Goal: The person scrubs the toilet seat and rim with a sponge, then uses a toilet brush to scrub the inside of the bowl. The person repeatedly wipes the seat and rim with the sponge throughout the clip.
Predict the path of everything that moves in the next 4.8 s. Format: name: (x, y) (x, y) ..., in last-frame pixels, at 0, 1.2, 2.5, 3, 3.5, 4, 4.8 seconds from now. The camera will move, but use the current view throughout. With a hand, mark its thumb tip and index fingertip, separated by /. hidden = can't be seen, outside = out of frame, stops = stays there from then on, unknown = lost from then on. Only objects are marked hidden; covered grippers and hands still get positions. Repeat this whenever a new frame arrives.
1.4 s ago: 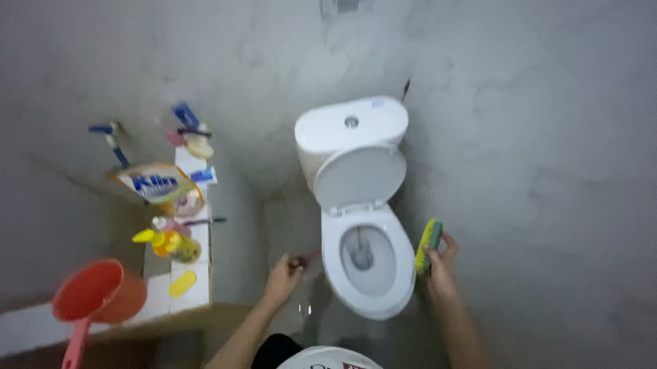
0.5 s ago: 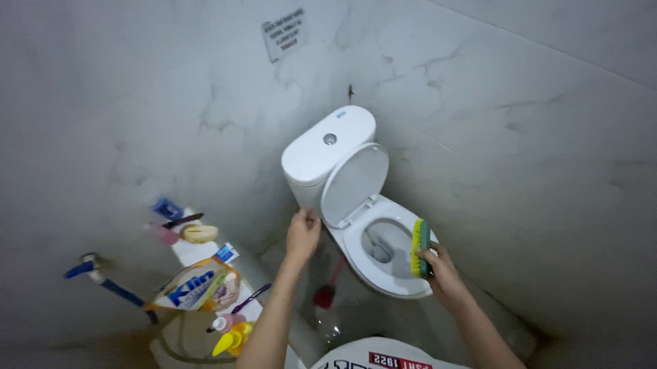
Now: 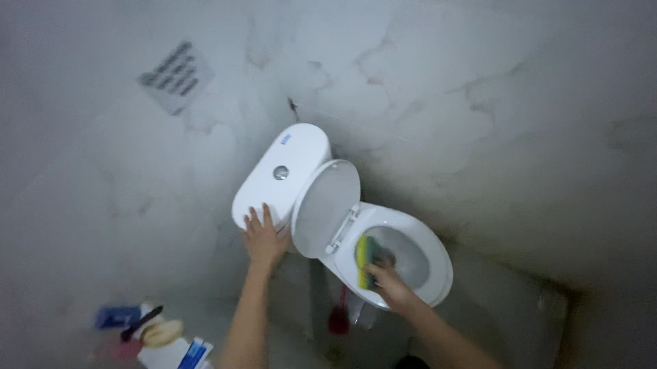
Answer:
green and yellow scrub brush: (366, 261) (321, 186) (304, 193) (311, 232) (350, 235) (352, 263) (345, 234)
left hand: (292, 234)/(263, 206) (299, 225)/(267, 201) (282, 209)/(247, 206) (283, 209)/(249, 207) (293, 257)/(279, 255) (331, 301)/(326, 296) (347, 285)/(346, 279)
right hand: (366, 265)/(378, 257) (316, 196)/(335, 181) (299, 202)/(317, 184) (308, 237)/(323, 219) (346, 240)/(361, 226) (360, 274)/(352, 259) (350, 242)/(348, 231)

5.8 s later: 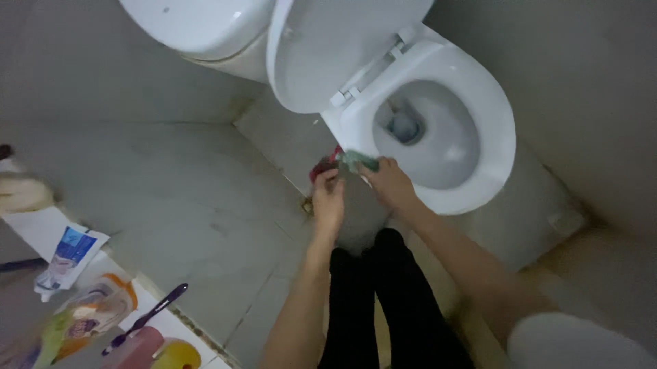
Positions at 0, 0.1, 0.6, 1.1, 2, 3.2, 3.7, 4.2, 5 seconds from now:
green and yellow scrub brush: (361, 162) (355, 148) (428, 211) (431, 192) (444, 55) (493, 119) (398, 205) (472, 148) (402, 192)
left hand: (340, 181)/(335, 172) (340, 184)/(336, 177) (360, 183)/(354, 175) (396, 179)/(391, 169) (391, 178)/(385, 170) (369, 182)/(363, 172) (389, 181)/(388, 169) (386, 196)/(384, 183) (335, 194)/(324, 180)
right hand: (377, 184)/(357, 164) (370, 168)/(348, 147) (452, 226)/(421, 214) (429, 194)/(443, 187) (449, 70)/(456, 51) (485, 139)/(496, 119) (399, 210)/(405, 210) (467, 165)/(473, 164) (404, 207)/(404, 188)

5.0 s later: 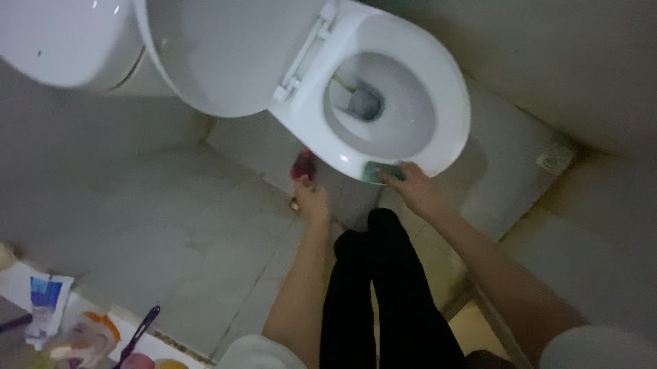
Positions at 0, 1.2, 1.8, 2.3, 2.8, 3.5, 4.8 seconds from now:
green and yellow scrub brush: (384, 172) (378, 181) (528, 117) (470, 133) (471, 127) outside outside
white toilet seat: (384, 100) (384, 100) (384, 100) (382, 102) (379, 102) (339, 71) (235, 60)
left hand: (320, 190)/(306, 178) (318, 193)/(308, 186) (372, 178)/(365, 161) (416, 184)/(410, 151) (416, 188)/(408, 148) (314, 149)/(319, 108) (194, 194)/(152, 172)
right hand: (389, 187)/(386, 168) (397, 191)/(377, 184) (518, 137)/(535, 130) (466, 136)/(475, 138) (470, 134)/(477, 133) (397, 16)/outside outside

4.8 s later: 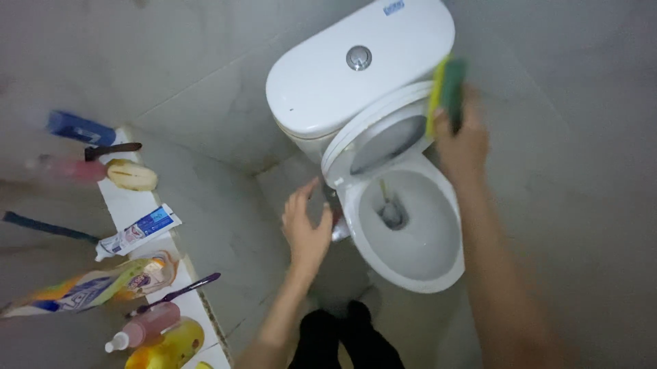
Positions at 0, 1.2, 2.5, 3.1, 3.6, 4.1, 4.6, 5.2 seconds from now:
green and yellow scrub brush: (448, 95) (381, 115) (357, 164) (369, 161) (366, 155) (370, 152) (361, 157) (364, 152)
left hand: (327, 208)/(314, 182) (321, 229)/(315, 209) (336, 232)/(327, 214) (335, 237)/(327, 218) (335, 235)/(327, 215) (332, 239)/(322, 218) (333, 239)/(323, 219) (337, 236)/(327, 218)
right hand: (432, 115)/(454, 92) (384, 139)/(386, 102) (365, 189)/(348, 158) (387, 182)/(360, 159) (392, 175)/(357, 160) (393, 172)/(359, 153) (381, 173)/(349, 158) (384, 174)/(351, 155)

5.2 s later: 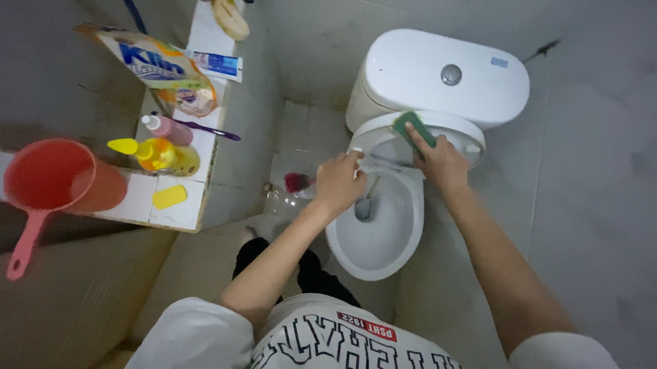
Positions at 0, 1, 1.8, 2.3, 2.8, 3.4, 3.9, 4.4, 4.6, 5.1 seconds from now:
green and yellow scrub brush: (415, 132) (456, 142) (406, 137) (424, 140) (446, 142) (438, 143) (435, 142) (430, 142) (415, 141) (425, 141)
left hand: (360, 174)/(360, 157) (359, 177)/(360, 158) (350, 185)/(350, 167) (347, 186)/(346, 173) (347, 188)/(345, 172) (346, 188)/(347, 174) (352, 184)/(353, 168) (357, 176)/(357, 159) stops
right hand: (414, 160)/(405, 127) (446, 168)/(454, 128) (407, 157)/(395, 128) (421, 162)/(416, 129) (437, 166)/(443, 130) (430, 165)/(436, 129) (427, 164)/(433, 126) (422, 167)/(425, 128) (407, 166)/(412, 128) (409, 162)/(424, 126)

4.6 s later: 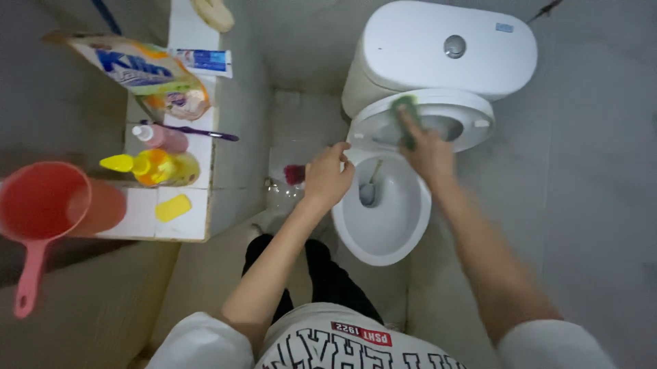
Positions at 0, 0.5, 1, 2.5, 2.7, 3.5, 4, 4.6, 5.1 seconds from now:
green and yellow scrub brush: (408, 121) (418, 121) (448, 122) (465, 121) (459, 115) (478, 127) (472, 119) (472, 117) (458, 113)
left hand: (348, 164)/(347, 146) (350, 165)/(349, 147) (350, 165)/(348, 145) (407, 149)/(411, 132) (413, 149)/(417, 132) stops
right hand: (401, 148)/(403, 108) (403, 144)/(415, 105) (430, 143)/(451, 103) (442, 129)/(470, 115) (442, 127)/(485, 102) (467, 128)/(500, 110) (464, 128)/(485, 105) (464, 122)/(486, 100) (440, 123)/(460, 98)

